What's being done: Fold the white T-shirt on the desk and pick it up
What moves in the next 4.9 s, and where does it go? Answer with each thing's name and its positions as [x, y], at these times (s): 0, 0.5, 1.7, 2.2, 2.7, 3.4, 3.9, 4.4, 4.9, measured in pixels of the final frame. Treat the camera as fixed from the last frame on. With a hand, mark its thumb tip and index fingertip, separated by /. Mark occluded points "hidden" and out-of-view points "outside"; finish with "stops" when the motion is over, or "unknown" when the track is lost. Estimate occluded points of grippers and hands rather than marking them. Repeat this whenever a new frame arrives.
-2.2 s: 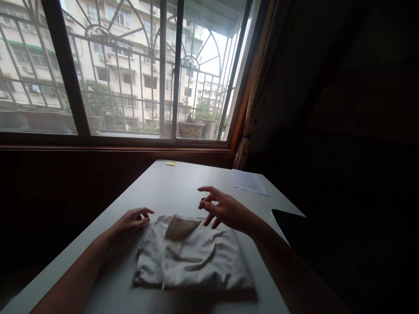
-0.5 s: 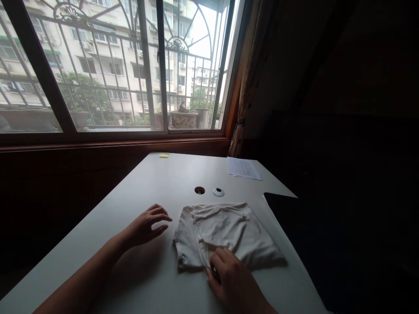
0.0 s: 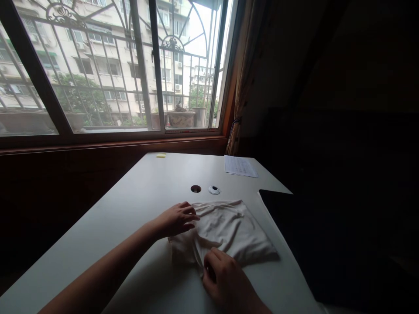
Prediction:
white T-shirt: [221, 233] [221, 232] [217, 231] [216, 229] [215, 230] [189, 239] stops
left hand: [195, 229]/[201, 222] [195, 218]/[197, 220] [189, 210]/[189, 214] [184, 204]/[186, 206] [190, 209]/[187, 205] [160, 231]/[155, 231] [160, 228]/[155, 225] [165, 230]/[162, 226] [163, 248]/[175, 219]
right hand: [212, 270]/[207, 272] [213, 270]/[209, 272] [203, 268]/[198, 260] [202, 278]/[191, 258] [201, 278]/[192, 265] [211, 277]/[210, 263] [213, 280]/[207, 272] [216, 266]/[213, 266] [212, 260]/[208, 248]

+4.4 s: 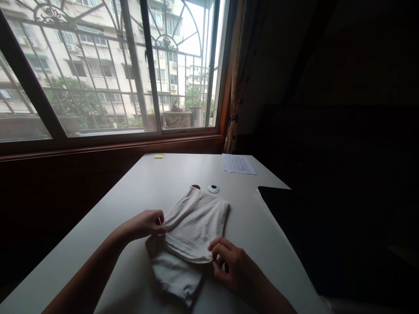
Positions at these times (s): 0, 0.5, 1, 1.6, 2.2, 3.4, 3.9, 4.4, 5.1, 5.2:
white T-shirt: [189, 241] [189, 240] [189, 241] [188, 241] [186, 235] [185, 247] [185, 250] [190, 249] [193, 248] [193, 248]
left hand: [166, 231]/[162, 227] [164, 250]/[175, 220] [175, 251]/[186, 233] [162, 210]/[169, 208] [142, 228]/[150, 229] [158, 248]/[148, 260] [201, 221]/[203, 205] [197, 211]/[195, 198] [186, 215]/[183, 202] [184, 215]/[182, 202]
right hand: [218, 265]/[215, 265] [214, 260]/[209, 247] [221, 249]/[213, 244] [215, 248]/[215, 248] [199, 286]/[195, 285] [191, 304]/[196, 290] [194, 292]/[196, 294] [207, 236]/[199, 228] [206, 216]/[208, 203] [206, 217]/[209, 203]

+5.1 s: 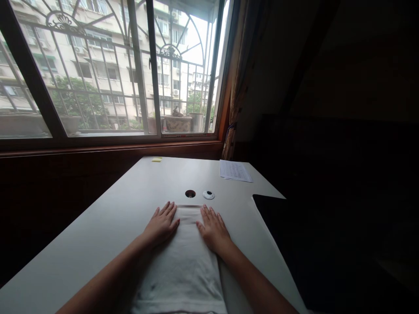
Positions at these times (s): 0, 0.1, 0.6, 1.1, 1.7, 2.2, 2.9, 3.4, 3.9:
white T-shirt: [184, 255] [184, 254] [183, 255] [183, 255] [184, 254] [183, 254] [195, 243] [297, 235] [318, 243]
left hand: [179, 220]/[177, 206] [177, 220]/[176, 207] [161, 218]/[161, 207] [161, 215]/[162, 208] [171, 220]/[168, 206] [172, 217]/[164, 202] [179, 214]/[176, 195] [280, 209]/[278, 178] [286, 213]/[268, 192]
right hand: [198, 222]/[202, 209] [199, 223]/[202, 209] [211, 219]/[213, 210] [206, 224]/[208, 220] [203, 220]/[212, 210] [204, 222]/[212, 206] [216, 209]/[214, 196] [338, 213]/[341, 200] [317, 207]/[330, 202]

